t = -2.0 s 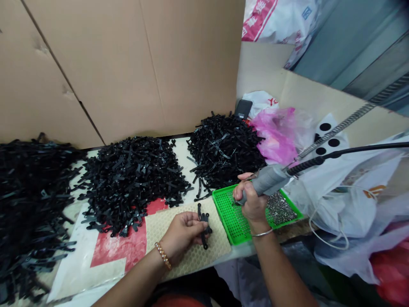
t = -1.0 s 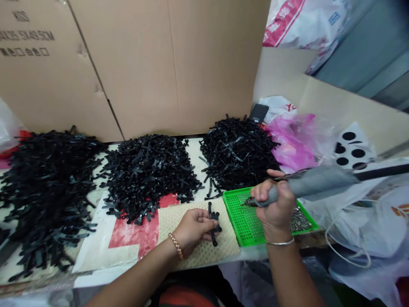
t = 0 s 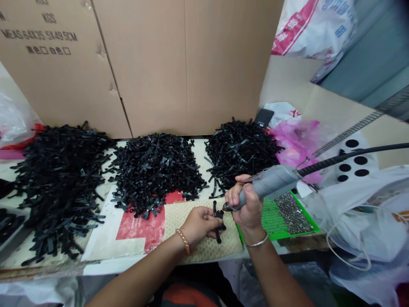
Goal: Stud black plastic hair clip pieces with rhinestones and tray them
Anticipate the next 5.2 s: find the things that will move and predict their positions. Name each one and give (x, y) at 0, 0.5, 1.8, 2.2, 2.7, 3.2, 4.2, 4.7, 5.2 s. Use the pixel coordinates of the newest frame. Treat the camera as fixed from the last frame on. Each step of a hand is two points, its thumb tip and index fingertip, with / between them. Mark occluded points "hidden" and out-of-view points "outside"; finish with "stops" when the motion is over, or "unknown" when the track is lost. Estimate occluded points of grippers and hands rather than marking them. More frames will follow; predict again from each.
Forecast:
grey corded electric driver: (267, 184) (264, 185) (285, 187) (283, 187) (283, 188) (274, 203) (273, 208) (263, 210) (297, 190)
right hand: (247, 183)/(240, 181) (243, 185)/(238, 182) (264, 184)/(261, 182) (262, 184)/(261, 183) (263, 184)/(262, 183) (252, 202)/(243, 196) (247, 205)/(240, 200) (234, 214)/(230, 210) (277, 185)/(273, 183)

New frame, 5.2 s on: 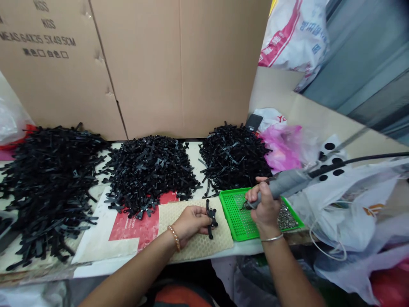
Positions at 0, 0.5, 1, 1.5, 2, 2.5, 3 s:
grey corded electric driver: (281, 186) (274, 189) (271, 189) (269, 190) (252, 188) stops
right hand: (263, 182)/(260, 180) (254, 187)/(253, 185) (251, 189)/(251, 187) (249, 186)/(241, 182) (232, 187)/(227, 185) stops

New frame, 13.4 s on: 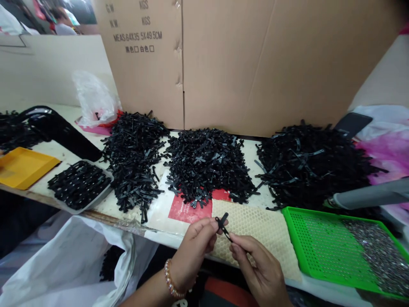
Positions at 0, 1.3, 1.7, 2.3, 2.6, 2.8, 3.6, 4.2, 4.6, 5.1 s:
black cross-shaped clip piece: (222, 223) (141, 214) (159, 214) (228, 249) (231, 249) (226, 242) (219, 234) (217, 228) stops
long black plastic strip: (230, 238) (145, 228) (161, 232) (230, 281) (233, 282) (226, 267) (219, 259) (221, 255) (220, 255) (213, 252)
black forked clip piece: hidden (172, 188) (175, 187) (230, 224) (233, 226) (231, 224) (226, 220) (223, 215) stops
left hand: (218, 221)/(221, 233) (143, 210)/(151, 219) (160, 213)/(167, 225) (233, 254)/(236, 272) (238, 255)/(235, 268) (232, 248)/(233, 256) (225, 238)/(226, 245) (223, 232)/(225, 240) (221, 231)/(223, 239) (219, 232)/(211, 223)
right hand: (236, 249)/(228, 237) (179, 190)/(175, 192) (178, 192)/(171, 180) (231, 235)/(225, 214) (234, 238)/(225, 215) (232, 235)/(225, 213) (225, 229)/(219, 208) (222, 221)/(217, 206) (220, 222)/(215, 206) (220, 220)/(225, 206)

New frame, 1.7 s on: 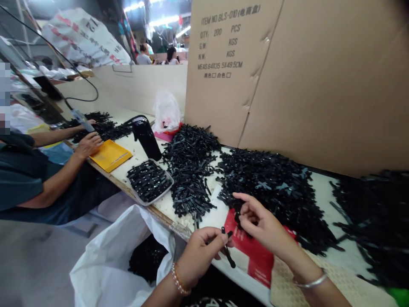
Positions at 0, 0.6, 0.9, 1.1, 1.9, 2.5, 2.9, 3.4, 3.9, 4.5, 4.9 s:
black cross-shaped clip piece: (226, 235) outside outside outside (306, 291) (301, 281) (299, 281) (296, 277) (290, 277) (289, 269) (342, 305)
long black plastic strip: (229, 257) outside outside outside outside outside outside outside outside hidden hidden
black forked clip piece: (238, 209) (330, 287) (337, 292) (332, 287) (315, 276) (307, 267) (306, 267) (305, 263) (300, 270) hidden hidden
left hand: (231, 236)/(233, 250) outside outside outside (325, 303)/outside (318, 292)/(313, 303) (313, 289)/(309, 300) (309, 289)/(283, 268) (300, 279)/(267, 248) (311, 288)/(296, 282) (361, 304)/(332, 297)
right hand: (242, 217)/(233, 201) (338, 304)/(317, 268) outside/(317, 270) (338, 305)/(317, 266) (319, 289)/(300, 255) (311, 276)/(293, 249) (309, 276)/(291, 249) (308, 273)/(303, 253) (309, 285)/(300, 271) (311, 295)/(297, 281) outside

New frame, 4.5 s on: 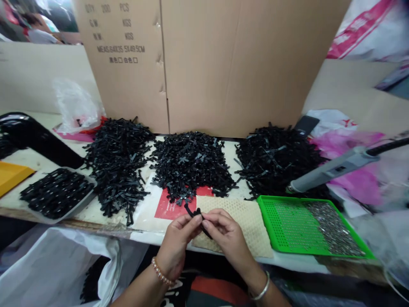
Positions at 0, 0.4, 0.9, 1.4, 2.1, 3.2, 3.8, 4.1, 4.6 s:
grey corded electric driver: (329, 171) (317, 184) (344, 206) (353, 213) (348, 211) (324, 194) (322, 195) (311, 194) (379, 210)
black cross-shaped clip piece: (194, 214) (225, 220) (250, 224) (250, 225) (251, 225) (250, 224) (249, 224) (249, 226) (248, 222)
left hand: (203, 219)/(201, 220) (230, 214)/(223, 219) (263, 222)/(248, 223) (263, 223)/(247, 224) (264, 223)/(249, 225) (264, 222)/(247, 224) (264, 223)/(247, 225) (263, 224)/(245, 225) (259, 220)/(247, 221)
right hand: (205, 224)/(200, 220) (282, 197)/(313, 184) (309, 198)/(308, 190) (311, 202)/(309, 199) (311, 201)/(312, 196) (288, 189)/(284, 184) (284, 190)/(282, 185) (274, 192)/(273, 192) (312, 197)/(308, 190)

